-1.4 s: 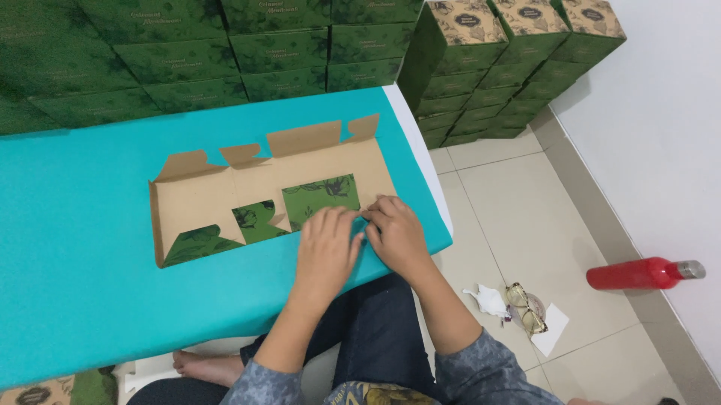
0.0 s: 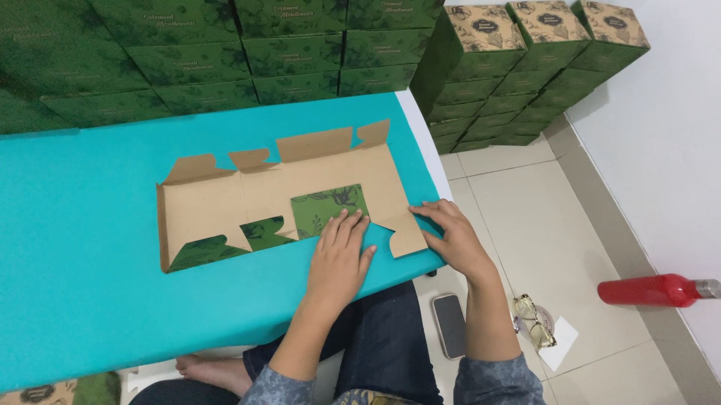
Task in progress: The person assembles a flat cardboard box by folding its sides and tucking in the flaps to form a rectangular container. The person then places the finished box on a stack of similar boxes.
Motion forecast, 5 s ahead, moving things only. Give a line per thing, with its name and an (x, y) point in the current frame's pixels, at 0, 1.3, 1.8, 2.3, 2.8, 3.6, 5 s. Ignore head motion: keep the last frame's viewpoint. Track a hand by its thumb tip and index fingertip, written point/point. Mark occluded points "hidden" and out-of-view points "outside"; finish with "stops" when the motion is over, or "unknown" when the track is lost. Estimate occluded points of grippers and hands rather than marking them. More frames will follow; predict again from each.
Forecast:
green and tan cardboard box: (284, 197) (283, 198) (279, 196) (279, 195) (273, 197) (257, 200) (267, 197)
left hand: (375, 246)/(367, 219) (372, 245)/(376, 217) (338, 204)/(330, 164) (338, 215)/(338, 206) (337, 214)/(336, 207) (339, 219)/(337, 210) (326, 218)/(334, 219)
right hand: (421, 231)/(412, 211) (407, 210)/(408, 196) (407, 214)/(403, 208) (424, 185)/(388, 183) (375, 149)/(356, 130) (359, 213)/(357, 188) (375, 211)/(363, 206)

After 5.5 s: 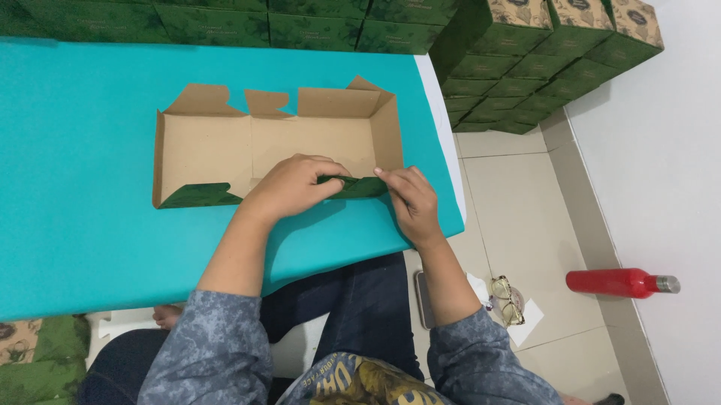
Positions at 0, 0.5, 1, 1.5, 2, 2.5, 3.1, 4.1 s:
green and tan cardboard box: (279, 147) (279, 146) (277, 144) (278, 145) (287, 146) (289, 144) (288, 143) (299, 133)
left hand: (339, 180)/(351, 179) (342, 180)/(354, 176) (352, 183)/(355, 182) (359, 182)/(364, 143) (290, 169)/(289, 158) (293, 169)/(293, 165) (289, 176)/(292, 175) (345, 176)/(338, 178)
right hand: (389, 177)/(374, 167) (392, 178)/(373, 166) (372, 185)/(358, 168) (373, 184)/(364, 169) (384, 181)/(370, 172) (387, 175)/(374, 164) (389, 173)/(376, 159) (376, 178)/(356, 167)

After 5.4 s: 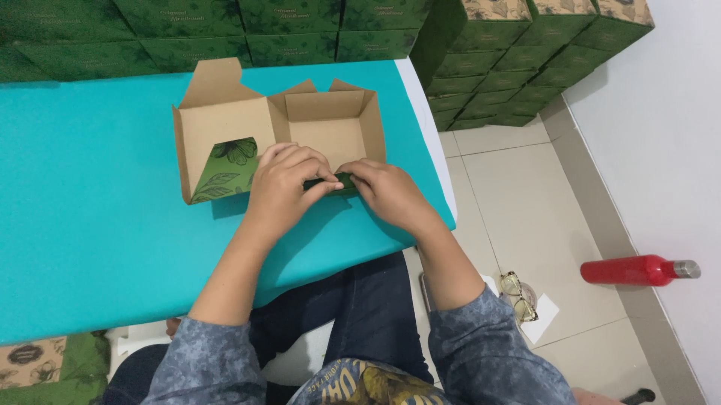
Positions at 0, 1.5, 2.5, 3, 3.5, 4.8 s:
green and tan cardboard box: (287, 135) (285, 135) (294, 130) (297, 132) (296, 130) (302, 133)
left hand: (338, 182)/(329, 179) (323, 177)/(335, 172) (345, 223)/(347, 206) (313, 225)/(290, 193) (277, 189)/(271, 173) (284, 186)/(276, 180)
right hand: (353, 178)/(336, 171) (354, 175)/(341, 167) (369, 170)/(372, 170) (323, 222)/(311, 217) (296, 175)/(298, 167) (304, 179)/(304, 174)

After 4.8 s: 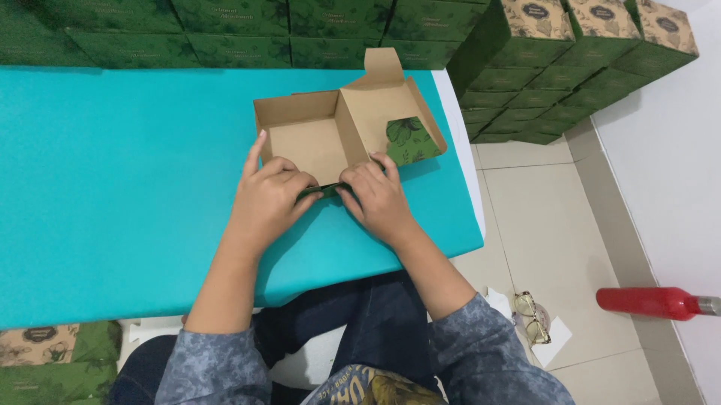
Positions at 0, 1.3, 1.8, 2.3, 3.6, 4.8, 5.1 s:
green and tan cardboard box: (341, 139) (340, 138) (339, 137) (338, 139) (311, 163) (330, 178) (331, 181)
left hand: (317, 191)/(311, 185) (313, 195)/(307, 182) (296, 188)/(289, 190) (306, 190)/(300, 190) (237, 143)/(249, 128) (276, 151)/(283, 127) (276, 153)/(285, 131)
right hand: (338, 186)/(340, 181) (330, 184)/(323, 176) (331, 183)/(325, 177) (333, 184)/(328, 181) (384, 163)/(364, 163) (384, 156)/(369, 121) (390, 161)/(375, 134)

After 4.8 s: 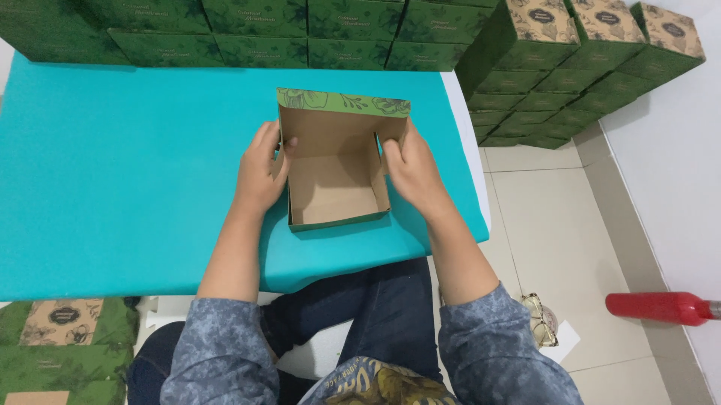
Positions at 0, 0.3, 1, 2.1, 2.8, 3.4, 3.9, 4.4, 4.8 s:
green and tan cardboard box: (340, 163) (341, 167) (341, 169) (327, 170) (328, 174) stops
left hand: (291, 137)/(298, 114) (291, 138)/(300, 118) (291, 140)/(298, 111) (264, 160)/(265, 137) (252, 169)/(260, 143) (266, 175)/(262, 131) (287, 185)/(264, 132) (273, 179)/(268, 136) (286, 192)/(258, 131)
right hand: (392, 142)/(378, 110) (398, 149)/(383, 124) (393, 153)/(386, 125) (377, 164)/(375, 134) (382, 164)/(377, 136) (381, 166)/(376, 134) (378, 172)/(375, 136) (379, 175)/(375, 137) (369, 185)/(379, 129)

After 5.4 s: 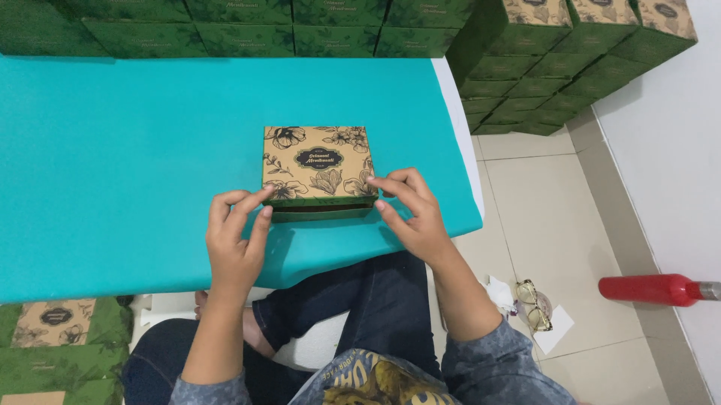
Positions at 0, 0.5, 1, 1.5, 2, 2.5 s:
green and tan cardboard box: (319, 170) (319, 172) (319, 173) (257, 151) outside outside
left hand: (262, 206)/(270, 187) (264, 208)/(272, 197) (275, 215)/(277, 204) (255, 219)/(186, 199) outside outside
right hand: (380, 201)/(369, 180) (374, 202)/(362, 194) (365, 212)/(360, 198) (319, 197)/(318, 184) (298, 211)/(292, 176) (298, 214)/(290, 187)

